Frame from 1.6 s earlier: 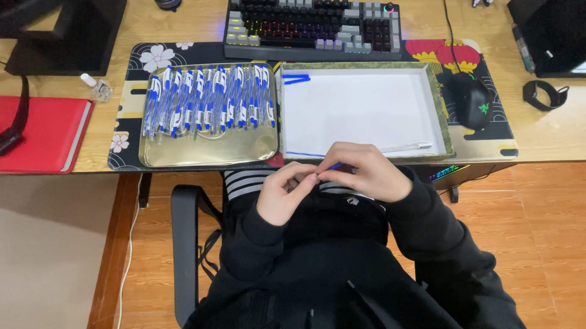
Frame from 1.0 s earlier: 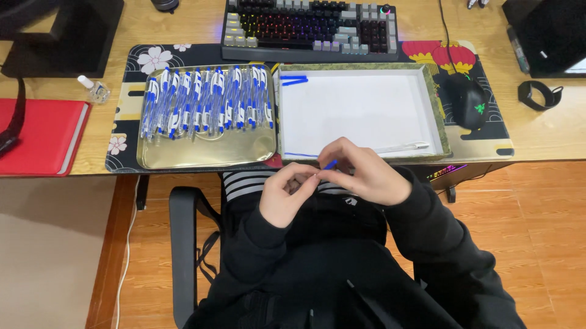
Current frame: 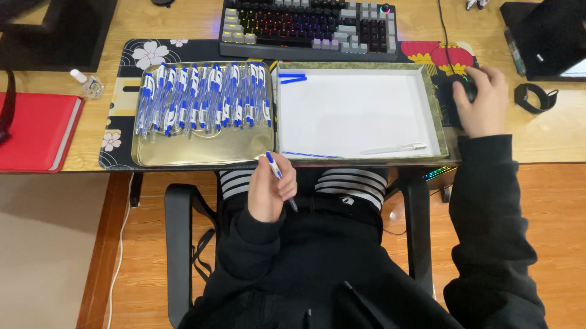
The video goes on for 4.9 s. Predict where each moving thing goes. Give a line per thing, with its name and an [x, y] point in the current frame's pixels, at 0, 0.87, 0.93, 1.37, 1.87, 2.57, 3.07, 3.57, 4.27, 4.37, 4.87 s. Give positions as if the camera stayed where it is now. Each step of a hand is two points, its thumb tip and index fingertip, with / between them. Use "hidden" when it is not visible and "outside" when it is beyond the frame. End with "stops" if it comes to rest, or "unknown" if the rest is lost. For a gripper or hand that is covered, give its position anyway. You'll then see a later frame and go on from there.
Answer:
clear pen with blue and white top: [281, 181] [276, 190] [277, 190] [274, 191] [147, 126] [150, 82] hidden hidden hidden hidden hidden
thin blue ink refill: [311, 154] [311, 154] [311, 154] [311, 154] [311, 154] [311, 154] [311, 154] [311, 149] [311, 142] [310, 141] [313, 118]
left hand: [264, 157]/[287, 174] [251, 153]/[255, 181] [249, 153]/[255, 181] [242, 154]/[251, 179] [130, 113]/[146, 93] [170, 91]/[162, 80] [327, 167]/[316, 155] [318, 161]/[312, 152] [246, 122]/[237, 110] [246, 122]/[237, 112] [214, 110]/[211, 100]
right hand: [457, 85]/[466, 69] [452, 99]/[458, 77] [452, 99]/[459, 77] [452, 97]/[458, 76] [452, 94]/[459, 74] [450, 99]/[461, 76] [390, 145]/[386, 141] [339, 151]/[337, 146] [321, 151]/[321, 149] [320, 152]/[319, 150] [320, 126]/[311, 118]

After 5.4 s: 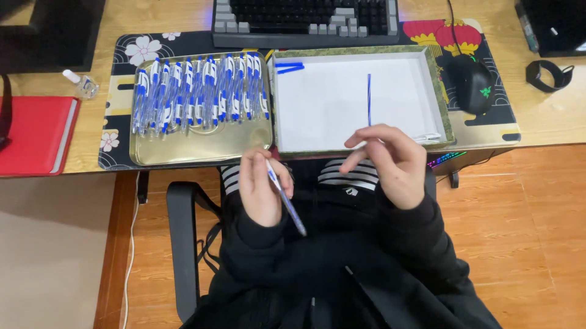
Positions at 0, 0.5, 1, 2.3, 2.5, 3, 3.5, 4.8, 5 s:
clear pen with blue and white top: [285, 197] [301, 191] [320, 182] [307, 169] [309, 168] [326, 184] [340, 187] [332, 180] [332, 177]
thin blue ink refill: [369, 105] [393, 170] [362, 193] [349, 199] [347, 200] [374, 178] [386, 168] [287, 81] [283, 75]
small blue pen cap: [271, 174] [295, 159] [292, 162] [274, 158] [276, 162] [312, 181] [347, 184] [287, 74] [282, 65]
left hand: [253, 156]/[265, 155] [300, 169]/[308, 152] [309, 167]/[308, 156] [293, 159]/[291, 153] [297, 162]/[293, 155] [328, 185]/[319, 170] [347, 192]/[343, 176] [337, 183]/[343, 171] [335, 184]/[343, 172]
right hand: [372, 143]/[360, 125] [376, 165]/[364, 164] [346, 184]/[332, 180] [330, 186]/[315, 175] [325, 183]/[315, 174] [350, 172]/[330, 180] [376, 160]/[347, 150] [305, 80]/[302, 76] [300, 68]/[304, 73]

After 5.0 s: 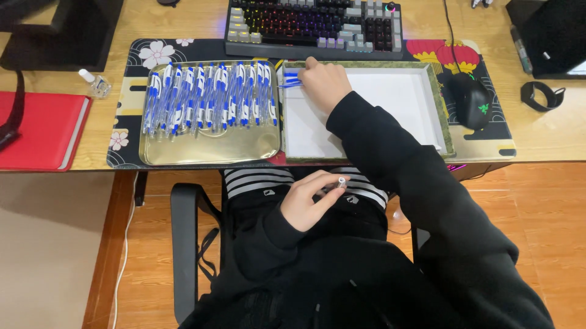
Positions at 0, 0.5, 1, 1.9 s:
clear pen with blue and white top: [338, 184] [337, 186] [321, 180] [371, 55]
thin blue ink refill: [294, 85] [294, 83] [320, 137] [409, 41]
left hand: [341, 190]/[349, 179] [340, 191]/[349, 179] [301, 165]/[299, 149] [303, 160]/[307, 157]
right hand: [307, 79]/[311, 84] [300, 81]/[305, 77] [308, 141]/[305, 139] [363, 57]/[361, 61]

